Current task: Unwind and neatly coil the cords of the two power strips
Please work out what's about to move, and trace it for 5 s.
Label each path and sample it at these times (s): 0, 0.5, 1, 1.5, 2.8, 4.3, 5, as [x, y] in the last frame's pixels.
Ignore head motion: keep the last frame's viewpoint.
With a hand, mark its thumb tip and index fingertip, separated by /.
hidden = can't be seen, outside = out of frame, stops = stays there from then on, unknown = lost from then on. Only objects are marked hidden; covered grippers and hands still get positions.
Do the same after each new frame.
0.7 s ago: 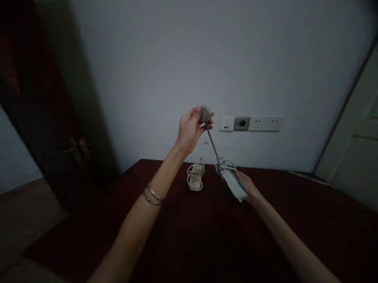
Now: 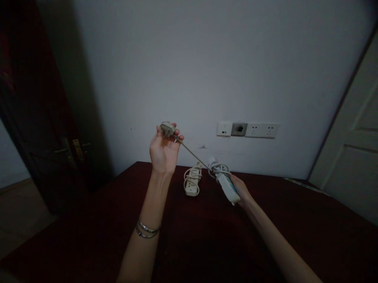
white power strip with blue sockets and grey cord: [225, 184] [219, 184] [221, 181] [216, 186] [226, 179] [222, 180] [207, 182]
left hand: [160, 126]/[168, 125] [172, 138]/[179, 141] [194, 145]/[199, 148] [188, 145]/[192, 144] [154, 133]/[163, 123] [201, 152]/[200, 146] [201, 153]/[197, 143]
right hand: [226, 173]/[224, 177] [221, 176]/[216, 180] [227, 171]/[218, 174] [211, 181]/[211, 177] [224, 176]/[223, 177] [229, 178]/[216, 173] [218, 185]/[205, 180]

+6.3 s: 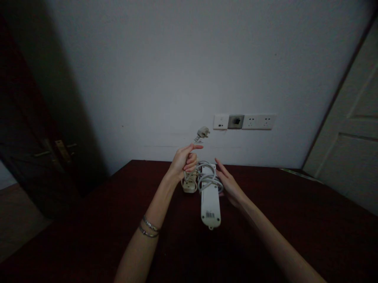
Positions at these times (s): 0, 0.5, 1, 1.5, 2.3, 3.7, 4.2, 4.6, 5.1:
white power strip with blue sockets and grey cord: [210, 194] [203, 197] [206, 190] [214, 176] [189, 164] [214, 169] [215, 174] [218, 178] [212, 187]
left hand: [195, 144]/[203, 148] [209, 164]/[204, 174] [208, 158]/[205, 163] [216, 184]/[217, 185] [190, 168]/[191, 169] [218, 172]/[217, 173] [216, 173]/[213, 181] [219, 176]/[214, 178] [219, 168]/[223, 165]
right hand: [214, 171]/[216, 161] [210, 175]/[205, 168] [219, 165]/[213, 165] [229, 159]/[225, 156] [320, 149]/[316, 150] [224, 169]/[226, 170] [227, 164]/[227, 165] [228, 163]/[231, 163] [222, 166]/[225, 164]

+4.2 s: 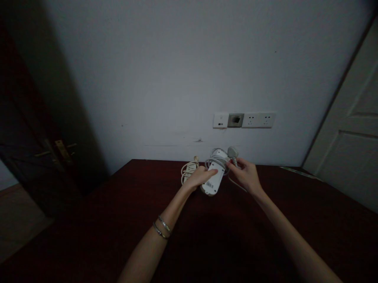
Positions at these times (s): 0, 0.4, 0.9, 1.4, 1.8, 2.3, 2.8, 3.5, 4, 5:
white power strip with blue sockets and grey cord: [215, 172] [219, 177] [213, 186] [206, 183] [205, 183] [205, 186] [205, 187] [204, 187] [203, 187] [209, 179]
left hand: [216, 171]/[213, 180] [220, 175]/[214, 177] [219, 166]/[223, 163] [208, 160]/[212, 159] [208, 161]/[211, 161] [208, 161]/[212, 160] [208, 162]/[212, 160] [209, 162]/[214, 162] [208, 161]/[211, 161] [211, 169]/[211, 170]
right hand: [227, 163]/[227, 164] [228, 162]/[231, 162] [222, 165]/[225, 163] [233, 159]/[232, 162] [226, 163]/[225, 164] [223, 168]/[221, 167] [216, 171]/[219, 168] [218, 172]/[221, 173] [214, 171]/[213, 169] [218, 168]/[219, 172]

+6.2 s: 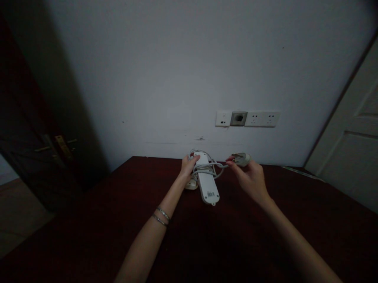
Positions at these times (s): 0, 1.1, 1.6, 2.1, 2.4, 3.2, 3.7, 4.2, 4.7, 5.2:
white power strip with blue sockets and grey cord: [206, 177] [199, 169] [189, 167] [201, 171] [202, 172] [199, 165] [200, 161] [194, 149] [210, 164] [206, 159]
left hand: [199, 156]/[198, 155] [189, 152]/[187, 151] [180, 150]/[179, 149] [194, 148]/[193, 146] [194, 145]/[192, 144] [187, 143]/[184, 143] [185, 142]/[183, 142] [174, 141]/[170, 140] [192, 142]/[189, 142] [194, 144]/[189, 144]

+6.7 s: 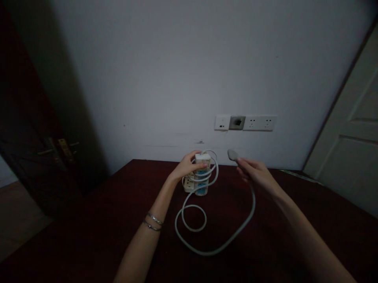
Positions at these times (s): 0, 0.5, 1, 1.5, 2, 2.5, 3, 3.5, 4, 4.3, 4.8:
white power strip with blue sockets and grey cord: [202, 174] [206, 177] [209, 179] [209, 175] [210, 172] [212, 169] [217, 171] [218, 183] [219, 186] [220, 188] [220, 192]
left hand: [208, 166]/[206, 156] [212, 167]/[208, 158] [214, 171]/[209, 162] [214, 169]/[208, 160] [216, 171]/[210, 160] [217, 173]/[211, 161] [222, 175]/[215, 165] [226, 180]/[218, 167] [225, 179]/[217, 168] [224, 179]/[214, 168] [224, 183]/[217, 170]
right hand: [237, 160]/[237, 169] [224, 171]/[224, 170] [225, 173]/[226, 170] [226, 166]/[227, 160] [227, 167]/[223, 163] [229, 163]/[228, 160] [233, 163]/[233, 160] [232, 162]/[238, 164] [228, 162]/[223, 166] [232, 160]/[227, 163] [232, 159]/[226, 163]

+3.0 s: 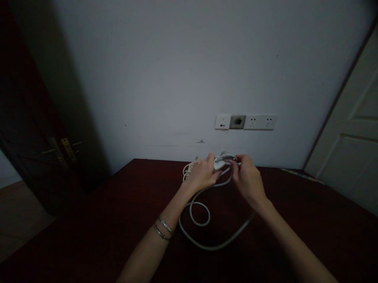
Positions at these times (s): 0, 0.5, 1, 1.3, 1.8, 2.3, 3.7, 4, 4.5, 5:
white power strip with blue sockets and grey cord: [218, 170] [218, 181] [220, 185] [220, 186] [221, 189] [220, 197] [211, 189] [210, 187] [210, 175] [209, 169]
left hand: [223, 173]/[216, 163] [226, 178]/[219, 166] [225, 177]/[217, 167] [224, 177]/[215, 167] [225, 181]/[217, 169] [227, 186]/[220, 174] [219, 180]/[218, 161] [216, 179]/[220, 163] [215, 171]/[214, 153] [213, 170]/[212, 153]
right hand: [233, 161]/[233, 158] [232, 161]/[238, 163] [228, 160]/[224, 165] [233, 159]/[228, 161] [233, 157]/[226, 162] [233, 158]/[231, 160] [221, 149]/[222, 151] [220, 153]/[221, 150] [223, 156]/[220, 163] [220, 157]/[216, 162]

